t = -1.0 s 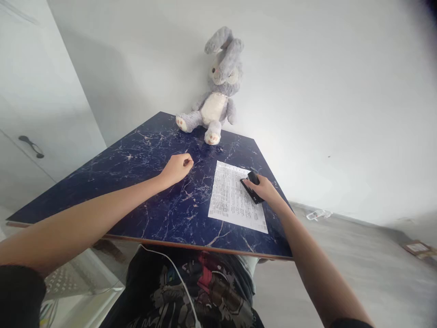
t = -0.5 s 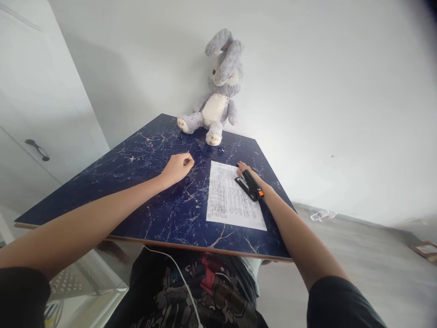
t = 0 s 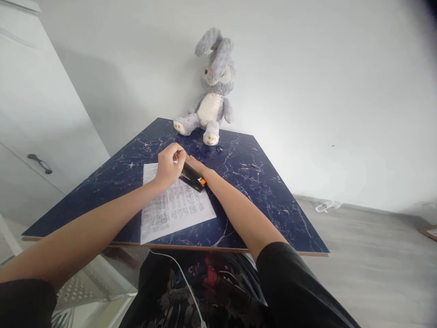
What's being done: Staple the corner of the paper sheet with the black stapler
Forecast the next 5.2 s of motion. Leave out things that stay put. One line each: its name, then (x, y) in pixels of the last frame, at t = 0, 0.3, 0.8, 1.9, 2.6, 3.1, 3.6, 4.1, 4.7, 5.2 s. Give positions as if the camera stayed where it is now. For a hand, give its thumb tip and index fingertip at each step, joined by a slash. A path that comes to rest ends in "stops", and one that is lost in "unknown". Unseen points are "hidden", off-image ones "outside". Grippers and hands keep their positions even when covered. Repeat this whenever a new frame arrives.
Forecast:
printed paper sheet: (174, 204) (164, 206) (204, 197) (215, 197) stops
black stapler: (192, 177) (187, 180) (224, 182) (226, 183) (226, 183) (226, 183) (225, 182) (225, 182) (220, 180) (210, 174)
small black binder clip: (255, 166) (255, 166) (255, 166) (253, 165) (242, 167) (219, 164) (195, 161) (169, 158) stops
left hand: (184, 152)/(184, 158) (181, 149)/(181, 156) (203, 174)/(205, 171) (204, 190)/(206, 178) (204, 186)/(205, 179) (204, 167)/(205, 161) (168, 156)/(171, 154) (169, 156)/(174, 150) (195, 159)/(196, 163) (203, 174)/(204, 172)
right hand: (178, 167)/(173, 160) (172, 161)/(170, 165) (217, 175)/(215, 177) (249, 165)/(247, 161) (245, 168)/(238, 164) (203, 188)/(191, 165) (237, 186)/(225, 181) (237, 188)/(225, 181) (220, 186)/(217, 181) (217, 178)/(202, 175)

